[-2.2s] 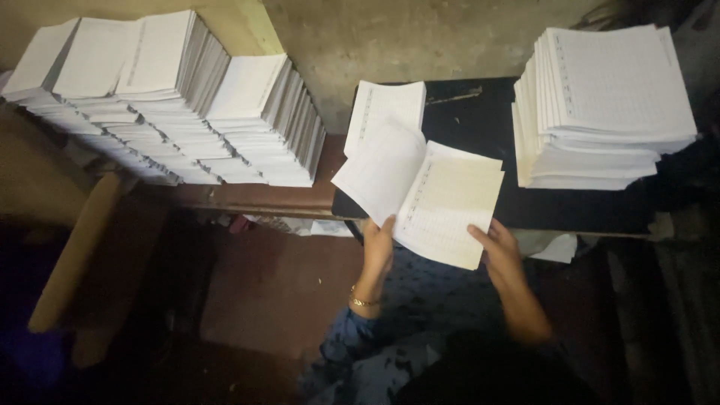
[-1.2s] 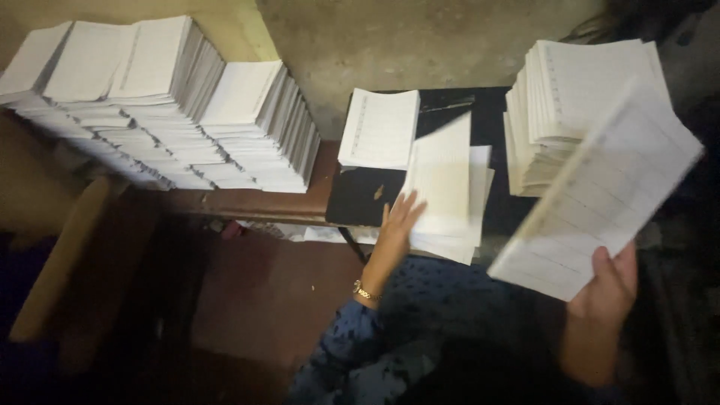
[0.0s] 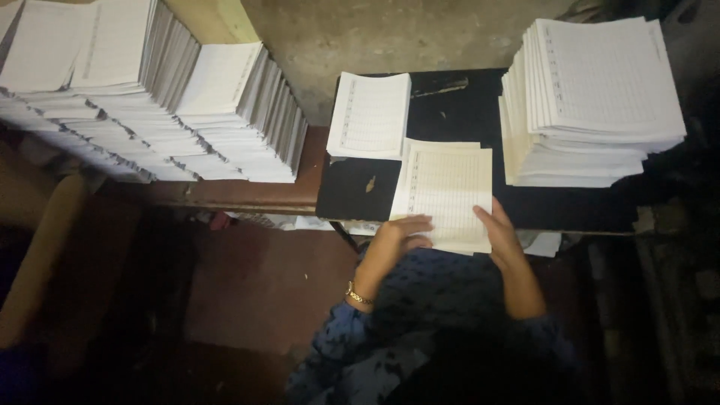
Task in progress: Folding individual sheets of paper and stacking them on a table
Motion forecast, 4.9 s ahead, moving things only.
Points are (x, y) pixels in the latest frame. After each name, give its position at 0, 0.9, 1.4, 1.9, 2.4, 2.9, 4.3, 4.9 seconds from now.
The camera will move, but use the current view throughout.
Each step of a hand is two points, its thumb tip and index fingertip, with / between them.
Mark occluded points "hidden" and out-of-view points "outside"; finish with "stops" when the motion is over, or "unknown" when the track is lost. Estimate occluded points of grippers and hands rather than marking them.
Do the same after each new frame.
bundle of folded printed sheets: (447, 197) (446, 199) (444, 206) (448, 208) (420, 193) (424, 187) (445, 204) (446, 205)
left hand: (433, 245)/(435, 229) (417, 230)/(406, 201) (391, 212)/(380, 210) (398, 216)/(382, 211) (365, 203)/(363, 195) (335, 202)/(339, 196) (443, 268)/(446, 239) (428, 233)/(415, 229)
right hand: (476, 209)/(488, 195) (466, 217)/(480, 195) (467, 222)/(478, 208) (464, 225)/(473, 211) (459, 233)/(456, 218) (476, 237)/(481, 225) (476, 202)/(484, 194) (483, 201)/(485, 197)

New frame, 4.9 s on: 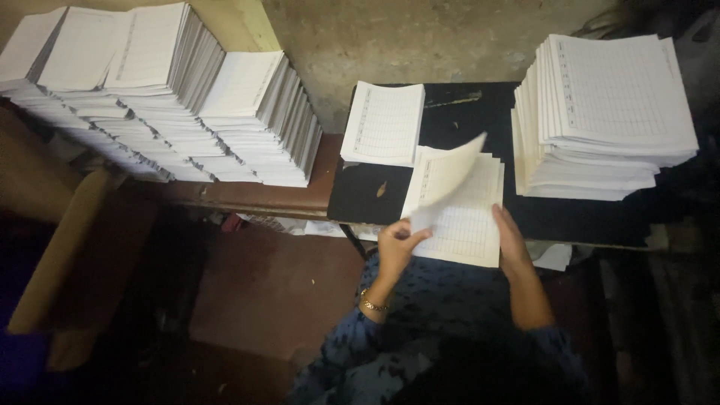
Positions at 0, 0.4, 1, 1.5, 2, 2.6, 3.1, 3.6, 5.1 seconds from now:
bundle of folded printed sheets: (456, 208) (456, 208) (537, 211) (466, 204) (458, 208) (460, 208) (443, 197) (430, 193) (469, 210)
left hand: (438, 235)/(424, 231) (380, 223)/(382, 216) (379, 217)/(377, 205) (421, 244)/(419, 206) (452, 262)/(453, 241) (436, 250)/(440, 213) (364, 212)/(366, 201) (376, 216)/(378, 205) (441, 260)/(445, 230)
right hand: (492, 204)/(495, 202) (473, 226)/(487, 207) (553, 246)/(571, 216) (486, 218)/(503, 198) (475, 221)/(490, 203) (479, 222)/(491, 206) (481, 228)/(487, 209) (485, 231)/(480, 218) (521, 206)/(531, 190)

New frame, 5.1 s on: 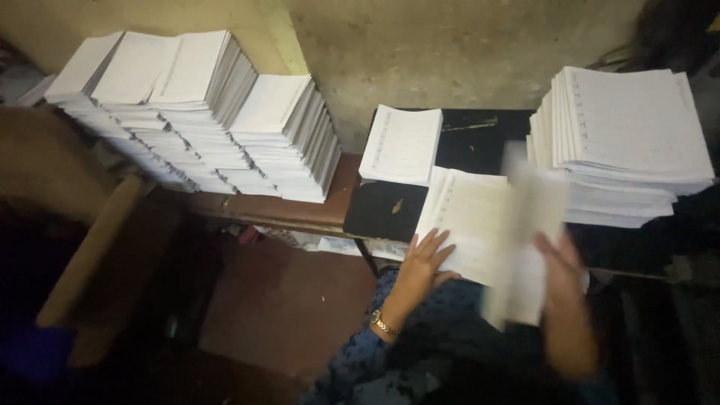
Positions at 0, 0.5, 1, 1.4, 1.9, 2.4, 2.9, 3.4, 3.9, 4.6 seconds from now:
left hand: (449, 277)/(454, 247) (451, 293)/(451, 247) (438, 261)/(444, 252) (448, 259)/(443, 256) (442, 269)/(435, 228) (363, 222)/(367, 213) (451, 280)/(449, 242) (450, 272)/(450, 244) (434, 252)/(434, 247) (386, 237)/(385, 237)
right hand: (530, 227)/(540, 212) (491, 232)/(501, 219) (510, 220)/(502, 221) (518, 224)/(494, 222) (482, 245)/(493, 228) (509, 248)/(527, 229) (574, 268)/(593, 233) (489, 247)/(501, 229) (501, 240)/(505, 235) (495, 250)/(512, 234)

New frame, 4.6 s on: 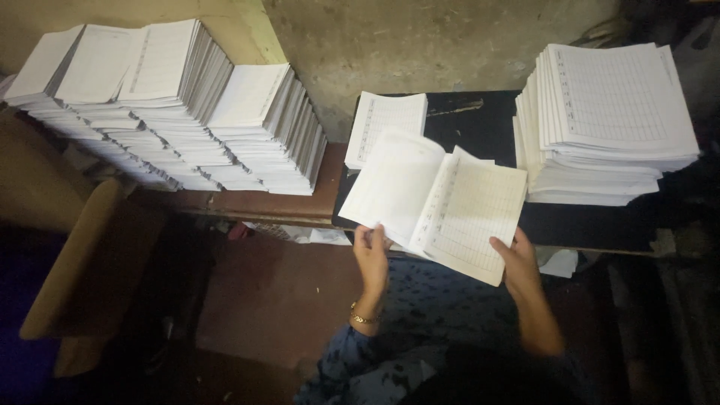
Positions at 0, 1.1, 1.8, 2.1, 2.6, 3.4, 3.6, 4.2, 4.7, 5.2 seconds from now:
bundle of folded printed sheets: (467, 216) (512, 213) (460, 218) (464, 217) (465, 219) (459, 221) (452, 217) (468, 222) (469, 218) (463, 188)
left hand: (379, 228)/(378, 228) (441, 257)/(442, 235) (441, 278)/(444, 241) (439, 274)/(444, 242) (439, 271)/(442, 242) (434, 269)/(442, 256) (434, 268)/(439, 252) (438, 211)/(404, 194) (457, 205)/(436, 191) (433, 202)/(420, 178)
right hand: (489, 237)/(506, 220) (553, 245)/(566, 224) (482, 236)/(486, 235) (495, 230)/(494, 230) (511, 222)/(493, 227) (637, 290)/(639, 237) (569, 254)/(583, 225) (477, 240)/(518, 217) (479, 243)/(513, 217) (490, 204)/(507, 192)

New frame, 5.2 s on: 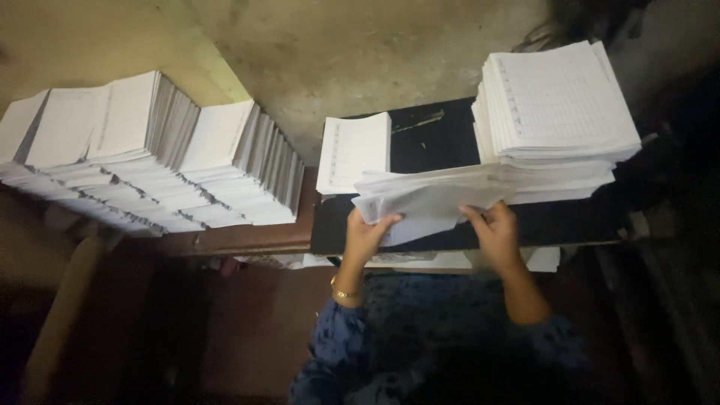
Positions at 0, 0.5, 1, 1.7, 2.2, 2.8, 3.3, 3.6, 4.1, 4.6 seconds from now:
bundle of folded printed sheets: (430, 202) (422, 198) (428, 204) (428, 196) (429, 190) (430, 195) (446, 222) stops
left hand: (402, 221)/(386, 199) (411, 248)/(374, 189) (421, 236)/(375, 183) (413, 221)/(380, 185) (409, 222)/(388, 194) (405, 200)/(397, 201) (407, 242)/(407, 248) (410, 250)/(412, 257) (416, 252)/(417, 257) (415, 255)/(421, 265)
right hand: (460, 214)/(473, 200) (452, 218)/(481, 183) (449, 227)/(462, 203) (452, 210)/(457, 193) (454, 213)/(459, 200) (454, 209)/(458, 205) (466, 228)/(476, 226) (474, 228)/(491, 224) (371, 195)/(382, 163) (367, 203)/(381, 164)

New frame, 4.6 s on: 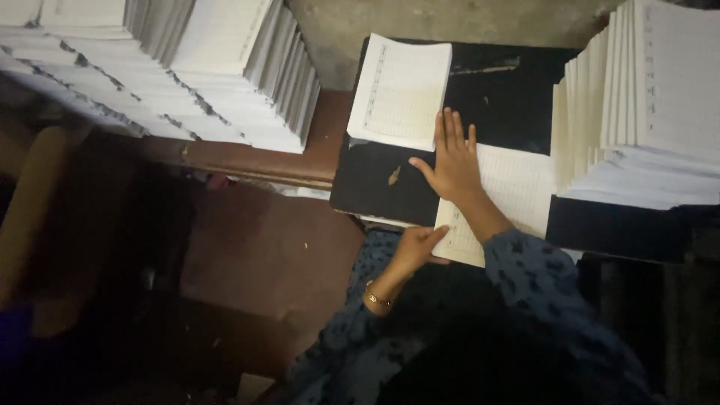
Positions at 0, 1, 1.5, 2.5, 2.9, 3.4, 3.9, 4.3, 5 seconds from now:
bundle of folded printed sheets: (495, 205) (498, 206) (503, 206) (487, 203) (487, 225) (478, 233) (498, 177) (505, 174) (495, 232)
left hand: (448, 229)/(449, 238) (445, 222)/(440, 227) (451, 226)/(451, 238) (440, 233)/(438, 242) (438, 261)/(438, 261) (451, 234)/(445, 228) (455, 190)/(434, 153) (463, 187)/(445, 155) (457, 230)/(451, 228)
right hand: (409, 161)/(438, 115) (412, 165)/(440, 118) (412, 168)/(452, 136) (392, 184)/(435, 144) (456, 198)/(490, 170) (500, 247)/(510, 238) (524, 194)/(534, 196) (521, 195)/(541, 175) (525, 236)/(534, 223)

